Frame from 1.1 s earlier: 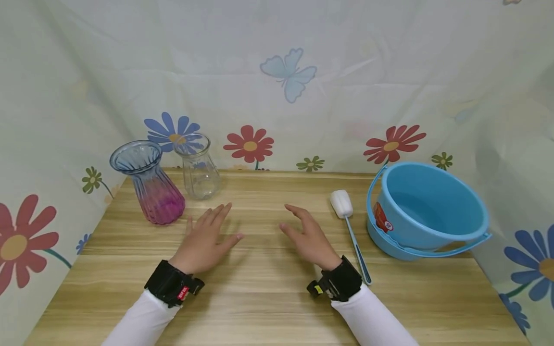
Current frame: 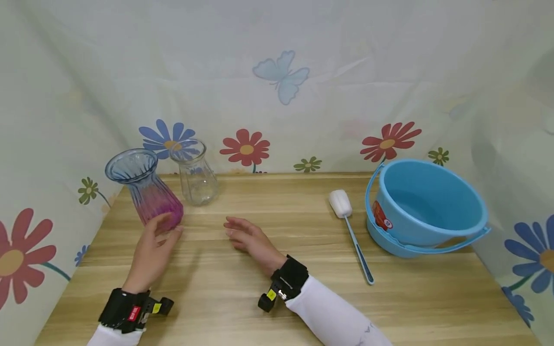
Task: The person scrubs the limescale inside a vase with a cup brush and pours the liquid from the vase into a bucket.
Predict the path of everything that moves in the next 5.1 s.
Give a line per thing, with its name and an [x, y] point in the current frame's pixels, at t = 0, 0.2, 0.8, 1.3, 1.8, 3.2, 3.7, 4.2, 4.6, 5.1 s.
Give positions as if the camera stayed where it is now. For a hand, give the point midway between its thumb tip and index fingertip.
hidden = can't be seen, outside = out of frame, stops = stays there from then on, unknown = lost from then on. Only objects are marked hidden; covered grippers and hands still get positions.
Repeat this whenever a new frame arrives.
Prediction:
blue and purple glass vase: [146, 191] [146, 191] [146, 191] [146, 191] [146, 191] [146, 190] [150, 189] [161, 193] [175, 193] [202, 199]
left hand: [183, 218] [177, 218] [154, 215] [147, 206] [153, 199] [162, 193] [169, 195] [178, 196] [193, 197] [218, 203]
right hand: [234, 223] [229, 221] [211, 217] [199, 215] [188, 212] [185, 214] [194, 212] [203, 208] [215, 208] [236, 212]

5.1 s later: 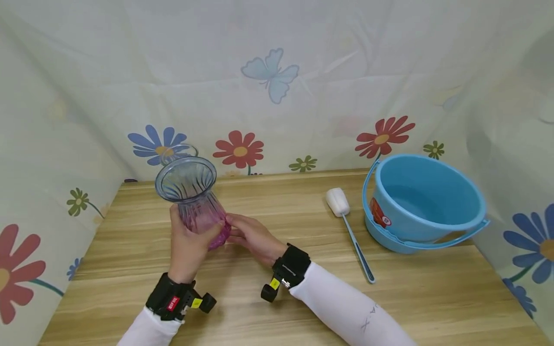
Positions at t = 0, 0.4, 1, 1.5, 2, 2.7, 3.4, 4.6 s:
blue and purple glass vase: [196, 205] [215, 209] [252, 219] [276, 231] [290, 240] [293, 246] stops
left hand: [212, 207] [231, 211] [264, 221] [287, 232] [298, 242] [299, 248] stops
right hand: [232, 216] [249, 220] [280, 235] [299, 246] [309, 256] [309, 260] [312, 260] [339, 244]

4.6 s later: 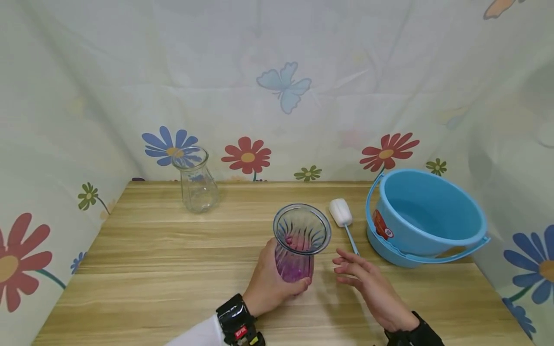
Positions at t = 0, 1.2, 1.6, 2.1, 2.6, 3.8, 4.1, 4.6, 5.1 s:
white sponge cup brush with blue handle: [352, 242] [352, 242] [353, 242] [352, 242] [353, 240] [356, 236] [356, 233] [359, 229] [364, 235]
right hand: [342, 252] [364, 255] [362, 263] [362, 262] [362, 259] [361, 246] [360, 243] [365, 235] [370, 231]

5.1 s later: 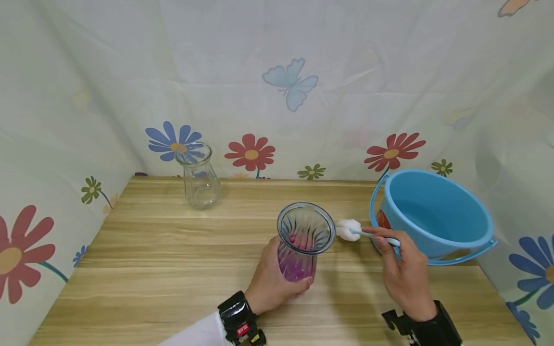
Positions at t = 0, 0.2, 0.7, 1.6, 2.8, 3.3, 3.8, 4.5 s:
white sponge cup brush with blue handle: [369, 235] [372, 234] [380, 235] [398, 239] [412, 225] [416, 223] [395, 234] [360, 237]

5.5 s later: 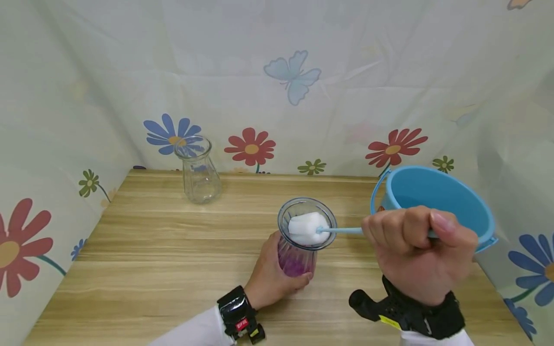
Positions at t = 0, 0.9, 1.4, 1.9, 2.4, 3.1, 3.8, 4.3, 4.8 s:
white sponge cup brush with blue handle: [355, 231] [344, 228] [318, 230] [317, 228] [312, 229] [316, 230] [319, 229] [317, 229] [317, 233]
right hand: [425, 233] [410, 218] [354, 211] [338, 208] [320, 207] [327, 207] [344, 204] [337, 207] [331, 210]

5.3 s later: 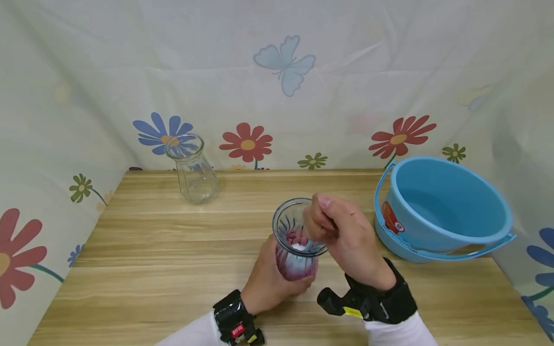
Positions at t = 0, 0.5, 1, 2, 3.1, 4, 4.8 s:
right hand: [329, 212] [341, 208] [347, 201] [328, 205] [327, 211] [319, 209] [315, 217]

